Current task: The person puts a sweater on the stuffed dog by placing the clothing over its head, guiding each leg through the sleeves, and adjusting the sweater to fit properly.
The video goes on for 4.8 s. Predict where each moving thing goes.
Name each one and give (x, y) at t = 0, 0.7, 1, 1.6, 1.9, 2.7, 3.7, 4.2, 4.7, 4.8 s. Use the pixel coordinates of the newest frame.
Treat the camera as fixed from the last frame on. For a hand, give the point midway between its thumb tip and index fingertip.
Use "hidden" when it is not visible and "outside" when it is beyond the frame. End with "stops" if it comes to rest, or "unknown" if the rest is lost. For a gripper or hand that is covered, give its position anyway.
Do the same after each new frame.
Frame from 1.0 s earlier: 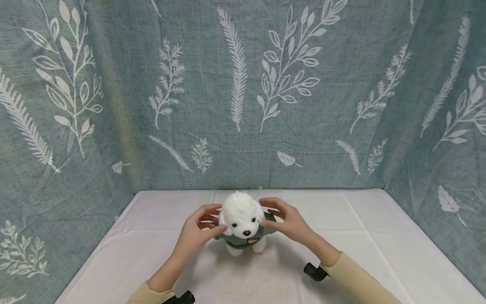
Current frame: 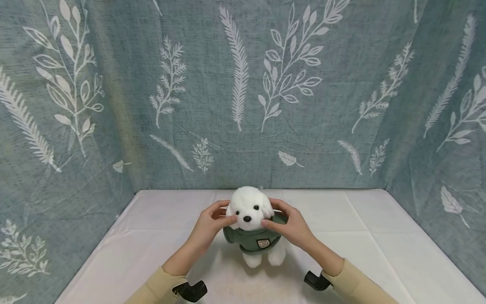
white stuffed dog: (254, 226) (249, 225) (246, 224) (244, 223) (244, 222) (259, 232) (268, 230) (268, 230) (264, 233) (264, 233)
small green sweater: (254, 238) (249, 234) (246, 230) (244, 226) (244, 223) (256, 227) (264, 213) (265, 214) (266, 222) (266, 222)
left hand: (227, 208) (222, 199) (224, 202) (222, 201) (223, 200) (233, 212) (252, 218) (253, 226) (259, 242) (260, 243)
right hand: (253, 209) (245, 212) (246, 214) (245, 224) (246, 223) (259, 222) (273, 206) (270, 217) (263, 224) (264, 225)

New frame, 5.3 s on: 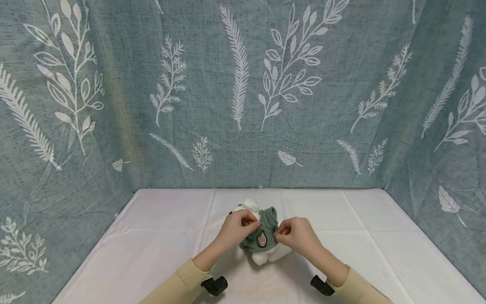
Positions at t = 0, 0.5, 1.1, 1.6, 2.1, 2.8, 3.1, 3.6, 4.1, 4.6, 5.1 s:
left hand: (250, 222) (247, 227) (246, 227) (249, 223) (254, 228) (257, 234) (258, 232) (255, 239) (253, 244) (243, 244) (248, 234)
right hand: (266, 234) (271, 243) (270, 239) (265, 209) (264, 218) (267, 227) (266, 224) (267, 222) (268, 221) (266, 223) (263, 221)

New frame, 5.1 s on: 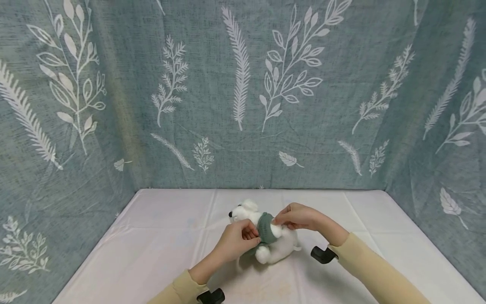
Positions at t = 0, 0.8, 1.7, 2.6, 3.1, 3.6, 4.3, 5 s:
left hand: (249, 235) (257, 228) (247, 226) (250, 218) (255, 215) (245, 210) (246, 225) (248, 214)
right hand: (264, 222) (262, 222) (264, 221) (263, 232) (261, 231) (264, 228) stops

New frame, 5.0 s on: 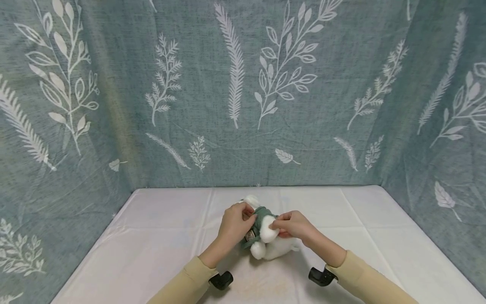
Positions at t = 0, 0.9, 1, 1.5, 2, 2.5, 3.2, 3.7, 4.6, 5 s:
white stuffed dog: (265, 232) (266, 233) (266, 233) (267, 233) (266, 232) (264, 230) (264, 228) (264, 226) (253, 231) (255, 234)
small green sweater: (257, 225) (255, 226) (256, 226) (256, 226) (255, 226) (253, 226) (254, 224) (255, 219) (263, 219) (267, 222)
left hand: (244, 212) (251, 207) (252, 207) (245, 207) (242, 212) (231, 229) (244, 234) (241, 224) (246, 207) (251, 211)
right hand: (261, 224) (260, 226) (260, 227) (261, 226) (262, 224) (264, 212) (256, 210) (258, 211) (257, 239) (262, 242)

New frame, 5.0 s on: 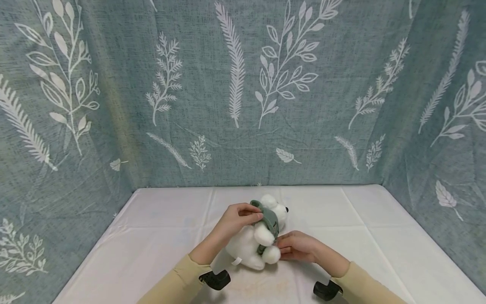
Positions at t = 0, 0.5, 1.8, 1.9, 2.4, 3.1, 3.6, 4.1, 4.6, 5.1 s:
white stuffed dog: (257, 234) (254, 234) (265, 237) stops
left hand: (252, 211) (237, 206) (244, 226) (244, 226) (237, 217) (244, 218) (243, 214) (246, 214) (253, 219) (255, 218)
right hand: (263, 242) (268, 221) (259, 207) (261, 204) (260, 218) (279, 216) (278, 218) (276, 219) (262, 215) (263, 224)

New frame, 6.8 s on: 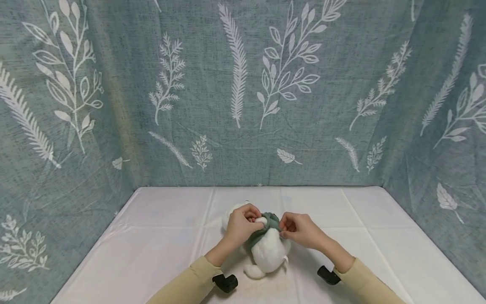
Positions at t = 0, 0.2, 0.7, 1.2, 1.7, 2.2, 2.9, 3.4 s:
left hand: (252, 219) (252, 220) (255, 221) (257, 223) (251, 220) (251, 219) (254, 215) (242, 214)

